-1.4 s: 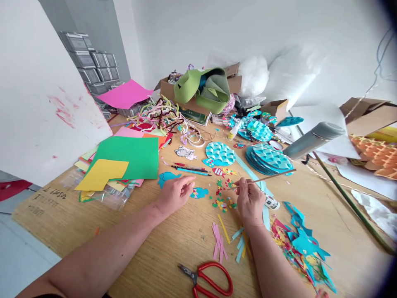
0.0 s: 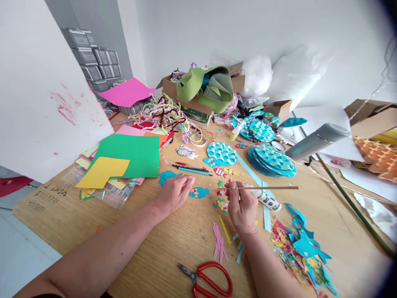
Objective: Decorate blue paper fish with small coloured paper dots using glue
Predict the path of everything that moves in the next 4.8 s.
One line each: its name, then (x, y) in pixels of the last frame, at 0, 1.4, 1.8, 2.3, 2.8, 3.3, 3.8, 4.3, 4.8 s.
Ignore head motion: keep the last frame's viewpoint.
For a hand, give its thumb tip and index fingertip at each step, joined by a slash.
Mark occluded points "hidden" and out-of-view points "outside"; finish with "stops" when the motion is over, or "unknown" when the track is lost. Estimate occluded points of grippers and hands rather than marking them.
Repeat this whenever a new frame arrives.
thin wooden stick: (261, 188) (252, 180) (258, 182) (254, 181) (244, 187) (226, 186) (222, 185) stops
right hand: (233, 184)/(227, 190) (234, 180)/(231, 191) (239, 181)/(233, 192) (235, 181)/(230, 190) (221, 189)/(214, 193) (206, 190)/(203, 196) stops

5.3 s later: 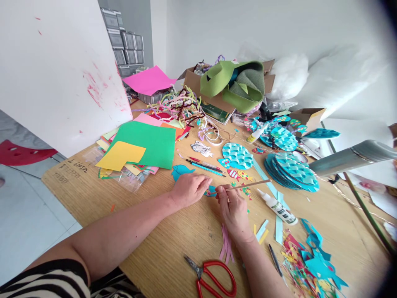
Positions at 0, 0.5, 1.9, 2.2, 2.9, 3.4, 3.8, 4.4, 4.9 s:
left hand: (210, 180)/(206, 189) (208, 182)/(209, 186) (200, 190)/(205, 192) (200, 190)/(205, 192) (200, 190)/(205, 192) (203, 195)/(206, 196) stops

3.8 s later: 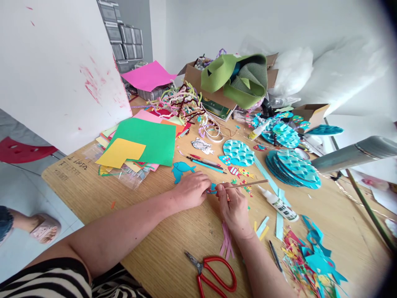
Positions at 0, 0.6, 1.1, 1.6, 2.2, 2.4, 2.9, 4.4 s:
thin wooden stick: (239, 186) (240, 188) (239, 189) (249, 196) (229, 204) (232, 205) (243, 208) (242, 212)
left hand: (204, 190)/(207, 192) (205, 190)/(208, 192) (204, 190)/(208, 192) (203, 190)/(208, 191) (202, 190)/(208, 189) (202, 189)/(208, 188) (205, 183)/(210, 172) (211, 187)/(214, 175)
right hand: (219, 188)/(216, 196) (219, 188)/(215, 194) (218, 188)/(215, 194) (234, 183)/(228, 180) (226, 190)/(223, 186) (226, 188)/(224, 184) (231, 184)/(230, 180) (224, 185)/(225, 183)

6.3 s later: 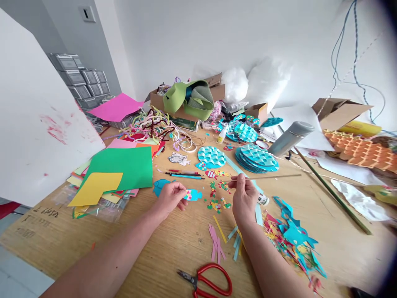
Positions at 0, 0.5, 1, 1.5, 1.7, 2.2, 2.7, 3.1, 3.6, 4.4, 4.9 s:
thin wooden stick: (264, 178) (252, 176) (254, 176) (256, 175) (254, 175) (250, 176) (251, 176) (262, 180) (251, 177) (257, 178) (255, 189)
right hand: (242, 174)/(231, 179) (232, 177)/(225, 184) (235, 176)/(228, 183) (240, 175)/(234, 183) (239, 175)/(234, 183) (236, 176)/(232, 184) (238, 176)/(233, 184) (242, 177)/(234, 182) (236, 176)/(231, 184) (238, 177)/(232, 182) (225, 185)/(216, 189)

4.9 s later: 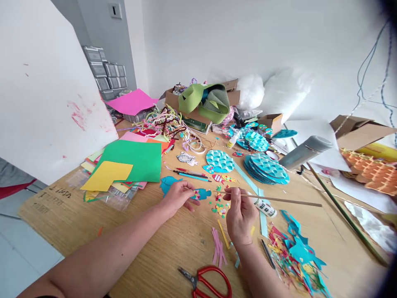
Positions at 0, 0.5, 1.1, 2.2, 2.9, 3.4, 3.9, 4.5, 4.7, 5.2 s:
thin wooden stick: (268, 198) (249, 209) (238, 219) (223, 231) (223, 231) (222, 232) (230, 225) (236, 224) stops
right hand: (236, 190)/(225, 192) (215, 198)/(211, 200) (210, 202)/(206, 203) (204, 204)/(201, 204) (202, 204)/(200, 204) (202, 204)/(200, 204) (206, 203)/(202, 204) stops

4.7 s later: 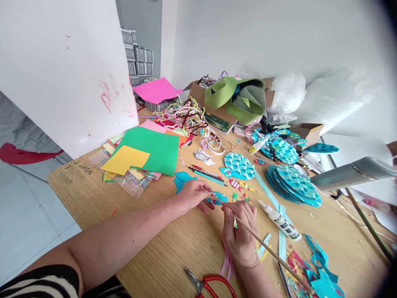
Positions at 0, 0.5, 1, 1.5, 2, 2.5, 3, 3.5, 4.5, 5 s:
thin wooden stick: (261, 243) (261, 243) (265, 245) (254, 233) (254, 234) (255, 234) (255, 234) (254, 234) (309, 212) (302, 207)
left hand: (221, 194)/(213, 194) (220, 196)/(214, 194) (216, 200)/(212, 192) (217, 199)/(211, 191) (219, 203)/(214, 198) (218, 201)/(212, 194) (218, 202)/(214, 194) (218, 202)/(214, 194) (217, 199)/(213, 193) (211, 201)/(216, 195)
right hand: (227, 209)/(222, 208) (227, 210)/(222, 209) (228, 212)/(222, 208) (231, 197)/(230, 196) (231, 197)/(230, 196) (228, 198)/(228, 196) (227, 198)/(227, 196) (226, 198)/(227, 196) (268, 197)/(256, 198) (265, 197)/(255, 200)

